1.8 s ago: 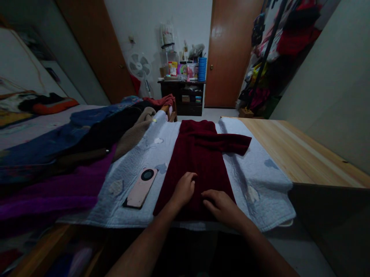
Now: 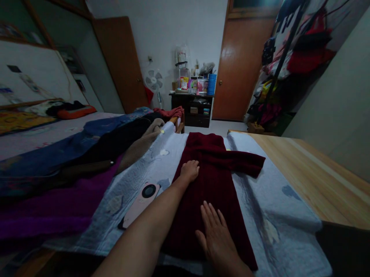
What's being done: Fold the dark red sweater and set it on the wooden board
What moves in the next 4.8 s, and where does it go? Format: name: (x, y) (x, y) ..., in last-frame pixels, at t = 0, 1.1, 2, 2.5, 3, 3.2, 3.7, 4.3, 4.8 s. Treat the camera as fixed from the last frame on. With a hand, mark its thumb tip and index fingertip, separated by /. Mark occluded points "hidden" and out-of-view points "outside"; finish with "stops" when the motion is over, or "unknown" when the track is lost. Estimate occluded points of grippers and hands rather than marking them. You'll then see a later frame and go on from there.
dark red sweater: (207, 183) (206, 178) (207, 174) (206, 177) (205, 176) (206, 177) (204, 177) stops
left hand: (199, 167)/(199, 164) (196, 157)/(195, 149) unknown
right hand: (197, 232)/(199, 208) (254, 159)/(252, 157) (194, 213)/(191, 210) (213, 176)/(216, 168) (205, 188)/(208, 171) (192, 198)/(193, 180) (199, 169)/(197, 161) (197, 170)/(200, 161) (191, 172)/(201, 170)

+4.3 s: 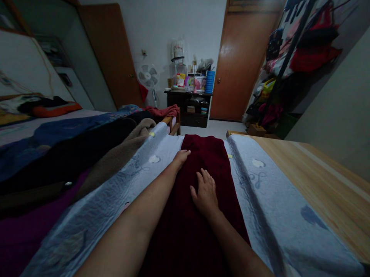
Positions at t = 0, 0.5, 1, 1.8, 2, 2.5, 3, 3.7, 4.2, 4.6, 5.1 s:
dark red sweater: (202, 190) (202, 190) (200, 190) (203, 189) (202, 190) (201, 191) (200, 190) (198, 200) (197, 204) (198, 199) (199, 194)
right hand: (193, 186)/(197, 173) (185, 189)/(198, 184) (208, 171)/(214, 174) (217, 173)/(213, 164) (192, 198)/(185, 179) (199, 182)/(201, 177) (201, 187)/(204, 180) (199, 224)/(195, 206) (196, 215)/(202, 190) (177, 179)/(177, 167) (181, 170)/(185, 160)

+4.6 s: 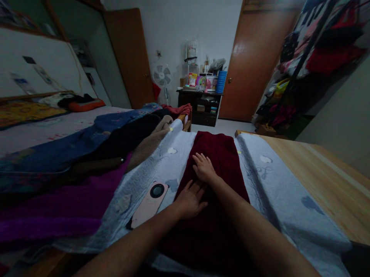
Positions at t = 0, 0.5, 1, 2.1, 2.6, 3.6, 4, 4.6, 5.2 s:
dark red sweater: (212, 182) (212, 180) (211, 177) (211, 172) (211, 171) (211, 174) (211, 174) (211, 176) (212, 179)
left hand: (208, 205)/(211, 185) (201, 189)/(201, 181) (205, 179)/(202, 168) (208, 184)/(205, 168) (208, 184)/(206, 168) (209, 183)/(207, 169) stops
right hand: (194, 166)/(194, 157) (196, 161)/(199, 152) (198, 156)/(200, 149) (198, 142)/(202, 139) (198, 142)/(201, 137) (197, 153)/(198, 147) (197, 147)/(202, 142) (200, 160)/(200, 151) (205, 162)/(209, 152)

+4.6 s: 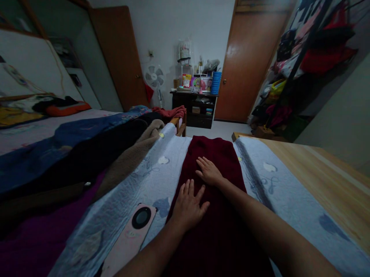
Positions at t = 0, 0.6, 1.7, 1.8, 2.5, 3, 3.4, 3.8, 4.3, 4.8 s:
dark red sweater: (209, 192) (210, 196) (213, 208) (213, 209) (216, 216) (215, 219) (214, 211) (215, 207) (216, 209) (216, 213)
left hand: (208, 203)/(204, 185) (208, 203)/(205, 186) (205, 216)/(206, 198) (206, 229)/(208, 207) outside/(215, 253) outside (198, 217)/(197, 199) (202, 188)/(197, 175) (202, 212)/(201, 193) (199, 255)/(205, 227)
right hand: (195, 171)/(196, 160) (202, 174)/(207, 161) (211, 270)/(214, 223) (212, 270)/(215, 223) outside/(217, 266) (208, 252)/(202, 227) (205, 259)/(202, 227) (206, 259)/(202, 226) (204, 263)/(204, 225) outside/(207, 242)

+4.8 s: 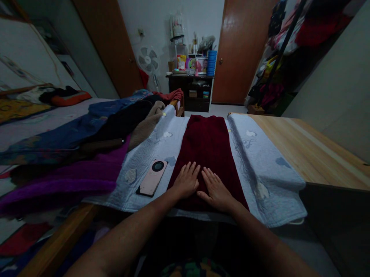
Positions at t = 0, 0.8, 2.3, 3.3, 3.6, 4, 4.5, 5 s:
dark red sweater: (206, 157) (206, 158) (207, 158) (205, 152) (204, 152) (202, 150) stops
left hand: (197, 180)/(200, 167) (207, 185)/(200, 167) (208, 189)/(210, 171) (211, 145)/(211, 138) (212, 146)/(212, 138) (215, 148)/(216, 143) (219, 152)/(217, 143) unknown
right hand: (198, 192)/(201, 171) (200, 163)/(197, 155) (215, 169)/(215, 157) (220, 136)/(225, 130) (219, 128)/(221, 128) (220, 127)/(218, 128) (217, 121)/(217, 122) unknown

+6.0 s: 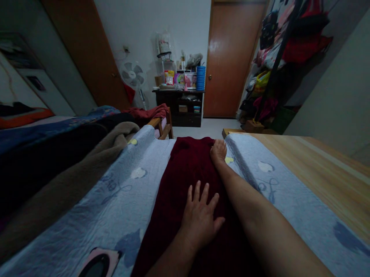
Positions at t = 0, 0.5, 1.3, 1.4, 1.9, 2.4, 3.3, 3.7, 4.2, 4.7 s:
dark red sweater: (193, 198) (195, 197) (195, 199) (195, 201) (196, 207) (195, 207) (200, 204) (200, 197) stops
left hand: (226, 219)/(219, 194) (225, 219)/(218, 194) (222, 218)/(212, 189) (222, 217)/(212, 189) (214, 213)/(209, 188) (203, 204)/(199, 180) (196, 167)/(190, 160) (191, 155)/(179, 151) (182, 153)/(182, 151) (185, 153)/(178, 152)
right hand: (214, 146)/(214, 144) (200, 156)/(208, 149) (204, 154)/(209, 149) (205, 156)/(210, 151) (211, 172)/(215, 166) (204, 176)/(208, 168) (201, 184)/(198, 170) stops

